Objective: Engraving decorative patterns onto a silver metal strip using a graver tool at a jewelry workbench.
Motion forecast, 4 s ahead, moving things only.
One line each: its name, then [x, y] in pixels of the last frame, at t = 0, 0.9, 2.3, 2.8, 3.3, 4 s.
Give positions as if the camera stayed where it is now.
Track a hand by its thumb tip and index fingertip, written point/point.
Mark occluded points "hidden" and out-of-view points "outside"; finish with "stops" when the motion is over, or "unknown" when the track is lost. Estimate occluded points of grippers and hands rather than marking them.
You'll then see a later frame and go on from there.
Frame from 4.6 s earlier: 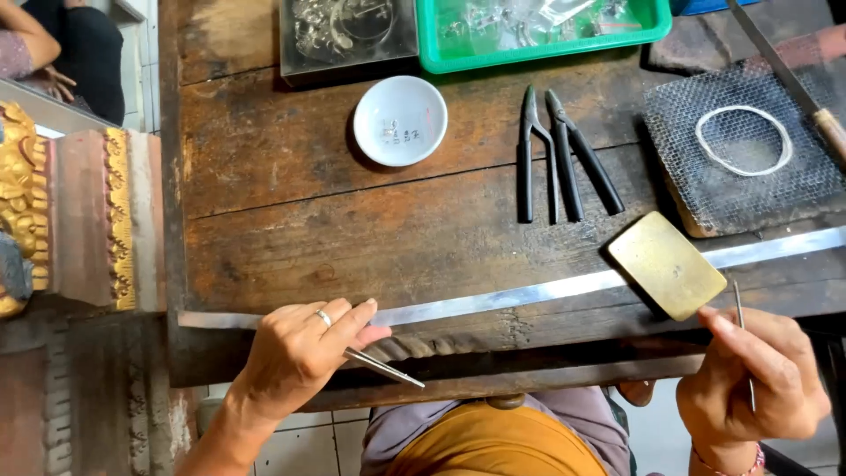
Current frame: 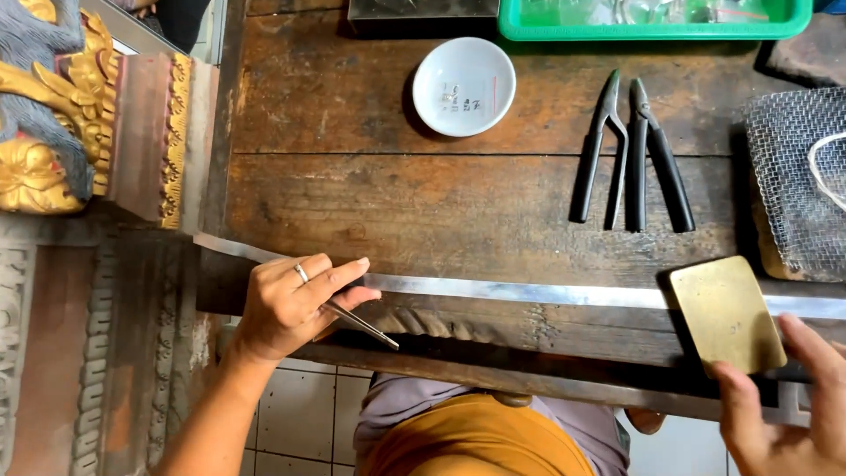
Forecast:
long silver metal strip: [529, 292] [496, 298] [492, 295] [480, 300] stops
square brass block: hidden [683, 323] [698, 315] [673, 321] stops
flat steel tweezers: [354, 321] [313, 330] [283, 313] [193, 286] [563, 142] [479, 192]
left hand: [374, 293]/[363, 262] [325, 305]/[319, 277] [297, 295]/[293, 267] [235, 300]/[210, 235] [536, 222]/[565, 194] [493, 235]/[490, 209]

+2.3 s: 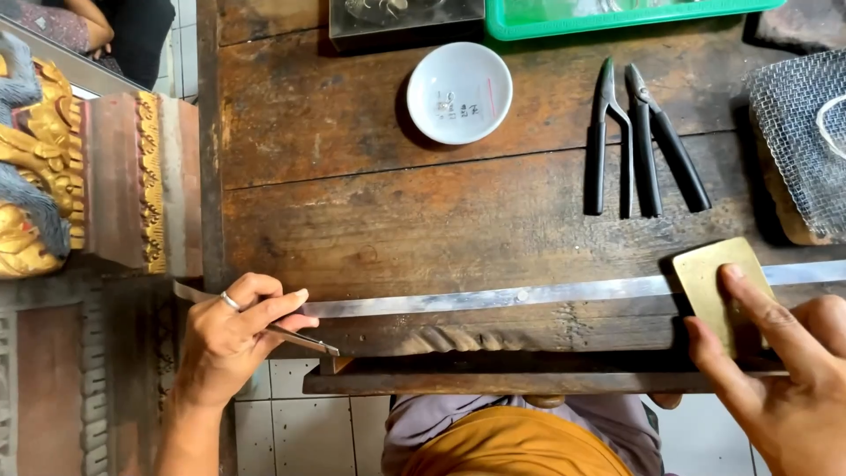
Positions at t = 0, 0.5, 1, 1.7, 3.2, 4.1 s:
flat steel tweezers: [297, 338] [208, 322] [581, 136] [489, 195] [532, 221] [507, 213]
thin steel graver: hidden hidden hidden [649, 327] [574, 342] [641, 317]
left hand: [309, 319]/[303, 290] [253, 331]/[220, 267] [561, 218]/[585, 187] [508, 236]/[501, 210] [532, 269]/[525, 245] [521, 251]/[518, 225]
right hand: [693, 334]/[736, 271] [787, 346]/[769, 343] [740, 366]/[705, 349] [605, 300]/[601, 304] [546, 316]/[553, 323] [607, 302]/[628, 301]

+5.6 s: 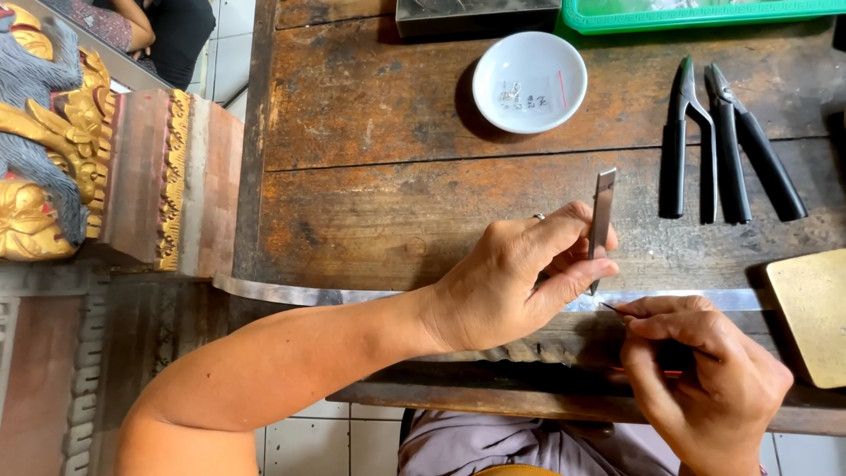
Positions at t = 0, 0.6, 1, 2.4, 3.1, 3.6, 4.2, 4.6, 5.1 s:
flat steel tweezers: [600, 230] [602, 234] [601, 235] [626, 215] [644, 226] [643, 230] [651, 251] [651, 263] [677, 318]
thin steel graver: [648, 325] [645, 325] [645, 325] [643, 329] [642, 337] [648, 339] [670, 343] [671, 338] hidden
left hand: [611, 272]/[599, 250] [610, 277]/[603, 247] [611, 278]/[599, 254] [626, 266]/[605, 253] [624, 275]/[640, 236] [626, 277]/[632, 251] [628, 292]/[633, 265] [627, 299]/[640, 264] [628, 318]/[636, 300]
right hand: [632, 323]/[649, 321] [628, 323]/[647, 323] [629, 325]/[649, 325] [612, 314]/[634, 315] [613, 313]/[630, 320] [613, 323]/[634, 322] [625, 326]/[647, 325] [632, 322]/[653, 325] [640, 312]/[662, 301]

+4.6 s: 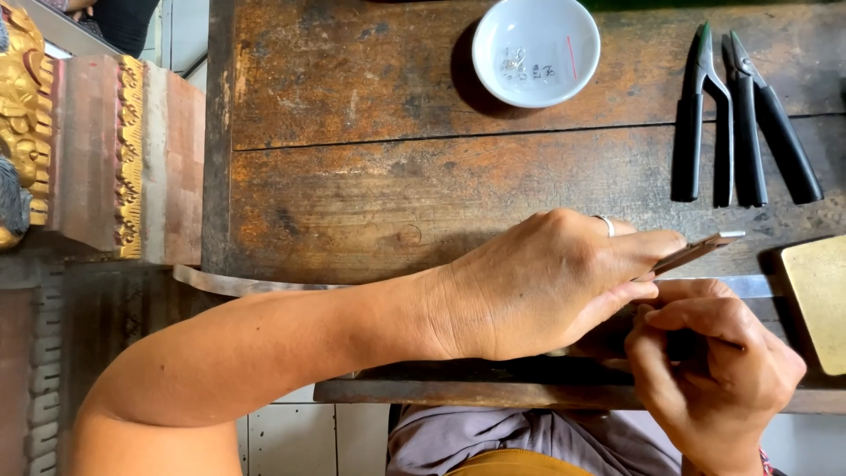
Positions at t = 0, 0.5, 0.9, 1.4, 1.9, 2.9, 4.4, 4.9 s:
flat steel tweezers: [681, 257] [710, 317] [706, 318] [708, 313] [705, 306] [647, 205] [693, 199] [691, 269]
thin steel graver: [687, 331] hidden hidden hidden hidden [678, 307] [744, 322] [735, 317]
left hand: [652, 295]/[668, 257] [653, 316]/[663, 297] [647, 315]/[674, 295] [646, 309]/[681, 294] [673, 320]/[687, 292] [656, 262]/[648, 233] [671, 227]/[649, 203] [651, 291]/[631, 272]
right hand: [644, 314]/[669, 318] [652, 303]/[677, 291] [649, 303]/[674, 292] [656, 299]/[688, 297] [653, 307]/[683, 298] [677, 310]/[715, 320] [714, 312]/[739, 321] [708, 311]/[734, 318]

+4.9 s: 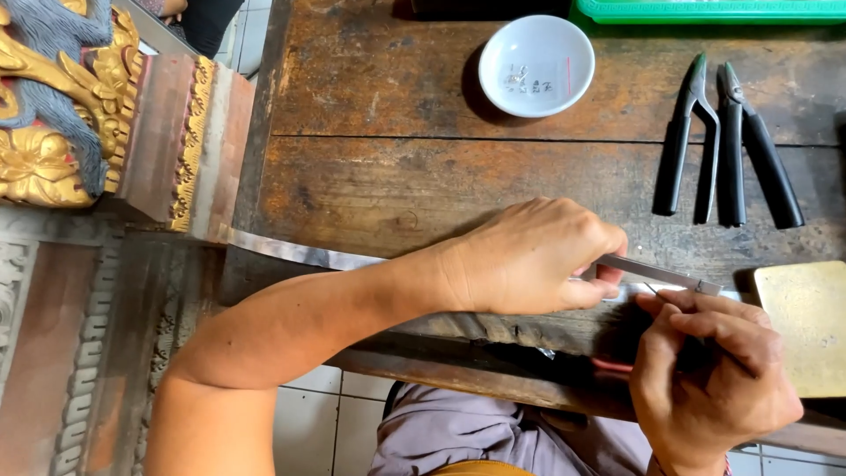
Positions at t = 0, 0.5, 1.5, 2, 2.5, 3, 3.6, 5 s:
flat steel tweezers: [648, 272] [648, 206] [629, 206] [631, 209] [633, 211] [633, 208] [626, 208] [641, 202]
thin steel graver: [687, 321] [669, 313] [634, 329] [643, 316] [630, 311] [629, 312] [627, 311] [635, 326]
left hand: [610, 291]/[595, 273] [628, 242]/[645, 235] [629, 257]/[612, 221] [630, 258]/[612, 224] [633, 257]/[618, 223] [634, 256]/[620, 221] [634, 252]/[608, 233] [637, 257]/[631, 210]
right hand: [665, 314]/[685, 322] [654, 308]/[681, 321] [619, 315]/[634, 328] [638, 314]/[674, 321] [625, 311]/[658, 318] [625, 314]/[650, 319] [623, 315]/[652, 321] [611, 305]/[632, 315]

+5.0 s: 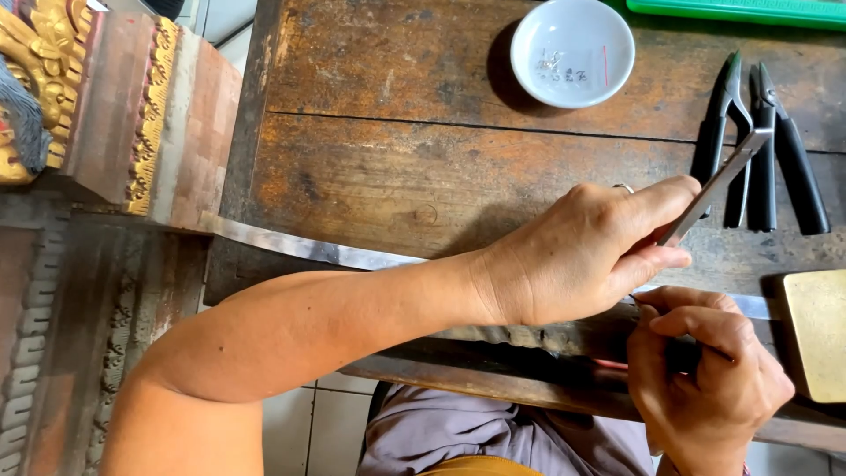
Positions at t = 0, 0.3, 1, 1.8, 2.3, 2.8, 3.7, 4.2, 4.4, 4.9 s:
flat steel tweezers: [701, 201] [721, 216] [735, 244] [743, 328] [748, 333] [742, 315] [707, 232] [675, 174] [677, 180] [676, 192]
thin steel graver: [674, 331] [681, 333] [666, 327] hidden hidden hidden [683, 338] [667, 338] [655, 335] [690, 342]
left hand: [691, 259]/[688, 209] [694, 269]/[702, 211] [695, 283]/[718, 245] [691, 333]/[715, 308] [690, 336]/[711, 313] [693, 327]/[744, 296] [700, 281]/[716, 230] [697, 229]/[643, 220] [699, 227]/[652, 221] [687, 240]/[646, 234]
right hand: [644, 307]/[673, 319] [645, 313]/[672, 325] [654, 320]/[685, 331] [666, 306]/[699, 296] [667, 308]/[701, 297] [671, 308]/[702, 306] [674, 325]/[715, 345] [656, 324]/[673, 343] [647, 326]/[662, 343] [678, 324]/[701, 350]

